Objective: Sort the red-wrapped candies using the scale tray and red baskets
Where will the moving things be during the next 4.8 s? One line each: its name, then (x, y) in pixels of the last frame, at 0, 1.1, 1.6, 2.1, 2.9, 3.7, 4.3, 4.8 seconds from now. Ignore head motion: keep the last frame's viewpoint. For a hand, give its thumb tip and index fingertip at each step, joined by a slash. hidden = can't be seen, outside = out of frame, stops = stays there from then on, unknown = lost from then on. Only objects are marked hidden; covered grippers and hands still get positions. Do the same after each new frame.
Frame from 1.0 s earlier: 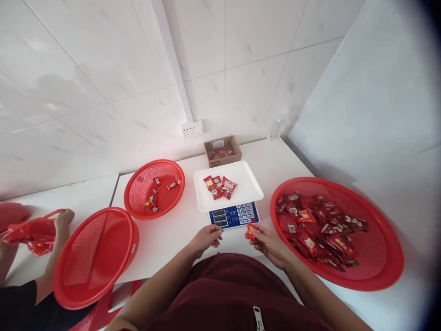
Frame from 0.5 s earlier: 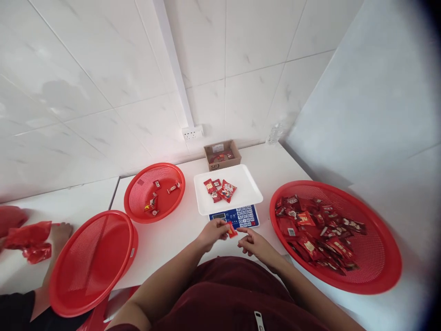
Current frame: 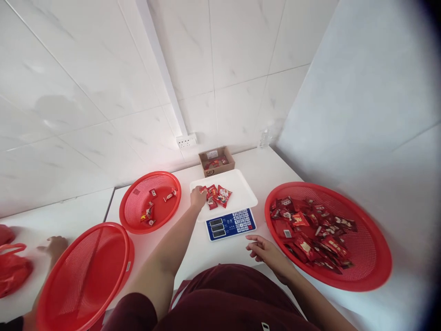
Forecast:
red plastic basket: (150, 202) (150, 202) (150, 202) (158, 223) (120, 283) (99, 270) stops
red plastic basket: (84, 279) (84, 279) (84, 279) (81, 287) (143, 200) (147, 206) (147, 211) (143, 211)
small orange-red candy: (204, 190) hidden hidden hidden hidden hidden hidden (220, 195)
red and white candy packet: (223, 196) (223, 196) (223, 196) (223, 196) (223, 196) (211, 187) (163, 210) (163, 210)
small red and white candy: hidden hidden hidden hidden hidden hidden (214, 201) (163, 201)
left hand: (207, 188)/(206, 188) (169, 223)/(167, 219) (148, 221)/(127, 220) (132, 240)/(125, 236) (125, 233)/(141, 224) (165, 234)/(170, 225) (172, 237)/(174, 231) (170, 236)/(173, 232)
right hand: (248, 244)/(245, 238) (268, 234)/(269, 225) (269, 234)/(271, 226) (269, 235)/(271, 227) (251, 222)/(253, 210) (209, 193)/(212, 184) (220, 208)/(217, 203) (196, 202)/(194, 193)

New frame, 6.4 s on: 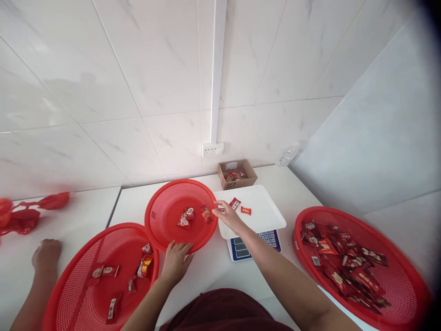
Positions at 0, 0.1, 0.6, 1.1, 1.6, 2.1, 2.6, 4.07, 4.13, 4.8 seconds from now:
red and gold candy packet: (206, 214) (170, 225) stops
red candy with white label: (235, 203) (235, 203) (231, 208) (236, 216) (193, 221) stops
flat red packet with yellow lettering: hidden hidden hidden hidden hidden (335, 248) (332, 245) (234, 207) stops
bunch of red candy packets: hidden hidden hidden hidden hidden hidden hidden (296, 274) (296, 274) (297, 262)
left hand: (192, 253)/(194, 247) (192, 253)/(194, 247) (194, 253)/(195, 246) (193, 253)/(194, 247) (190, 252)/(192, 245) (189, 242)/(187, 232) (254, 252)/(252, 242) (252, 218)/(249, 220) (258, 226)/(255, 229) (323, 283)/(301, 256)
right hand: (216, 210)/(215, 203) (222, 208)/(221, 200) (238, 212)/(229, 202) (237, 215)/(238, 215) (204, 224)/(205, 213) (314, 257)/(311, 249) (321, 270)/(319, 244) (289, 251)/(283, 247) (290, 250)/(284, 248) (306, 249)/(289, 237)

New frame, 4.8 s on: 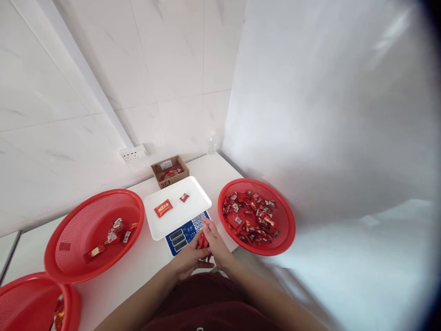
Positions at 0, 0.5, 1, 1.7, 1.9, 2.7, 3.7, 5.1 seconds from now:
bunch of red candy packets: (203, 239) (207, 241) (187, 240) (180, 249) (177, 250) (152, 266) (154, 270) (177, 278)
few small red candies: hidden hidden hidden hidden (255, 216) (191, 205) (176, 212) (176, 212)
left hand: (215, 248)/(210, 231) (211, 235)/(213, 234) (187, 233)/(193, 233) (180, 244)/(186, 244) (177, 245)/(182, 244) (150, 260)/(158, 257) (152, 263)/(159, 261) (171, 277)/(174, 271)
right hand: (205, 225)/(201, 219) (213, 231)/(210, 224) (242, 232)/(245, 214) (252, 213)/(255, 211) (254, 212)/(257, 207) (186, 201)/(191, 197) (187, 208)/(188, 200) (179, 277)/(181, 272)

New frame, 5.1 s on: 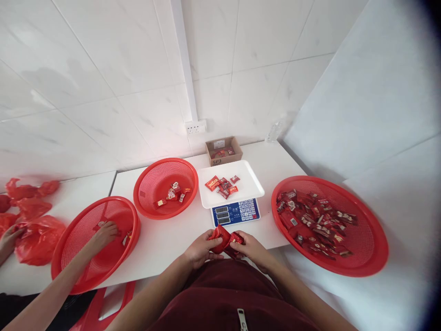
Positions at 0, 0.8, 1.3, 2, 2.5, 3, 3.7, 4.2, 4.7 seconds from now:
red plastic basket: (95, 245) (95, 245) (95, 245) (95, 245) (95, 245) (95, 245) (95, 245) (95, 245) (76, 244)
red plastic basket: (165, 188) (165, 188) (165, 188) (165, 188) (165, 188) (165, 188) (165, 188) (165, 188) (163, 216)
bunch of red candy packets: (226, 242) (227, 243) (233, 234) (226, 236) (224, 235) (217, 235) (229, 234) (271, 226) (273, 230)
small red candy: hidden hidden hidden hidden (289, 225) (271, 199) (228, 176) stops
left hand: (223, 239)/(223, 235) (225, 249)/(225, 243) (242, 240)/(241, 234) (234, 236)/(229, 232) (231, 236)/(226, 232) (224, 236)/(220, 232) (237, 236)/(237, 233) (153, 205)/(130, 203) (133, 213)/(126, 207)
right hand: (229, 242)/(228, 239) (230, 243)/(234, 243) (236, 231)/(235, 229) (284, 225)/(282, 224) (289, 233)/(287, 231) (271, 199)/(271, 199) (227, 227)/(218, 228) (271, 214)/(264, 212) (271, 218)/(264, 218)

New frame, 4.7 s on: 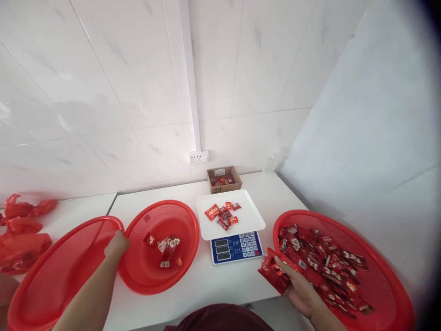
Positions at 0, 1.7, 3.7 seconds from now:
red plastic basket: (65, 274) (162, 206) (162, 206)
red plastic basket: (158, 246) (74, 271) (74, 271)
bunch of red candy packets: (277, 271) hidden (290, 253)
left hand: (127, 240)/(121, 233) (182, 233)/(182, 219) (232, 220)/(229, 215)

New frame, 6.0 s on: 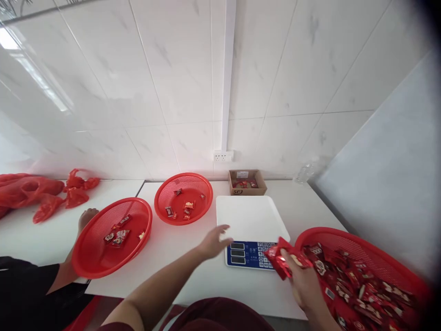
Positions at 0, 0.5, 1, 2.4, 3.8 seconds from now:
bunch of red candy packets: (285, 258) (245, 260) (251, 255) (244, 255) (241, 260)
large plain red packet: hidden (239, 258) (248, 215) stops
left hand: (232, 239)/(230, 227) (243, 264)/(241, 255) (237, 251)/(238, 254) (243, 249)/(247, 247) (241, 251)/(243, 251)
right hand: (281, 252)/(279, 249) (245, 254)/(242, 255) (243, 245)/(244, 242) (359, 287)/(356, 276) unknown

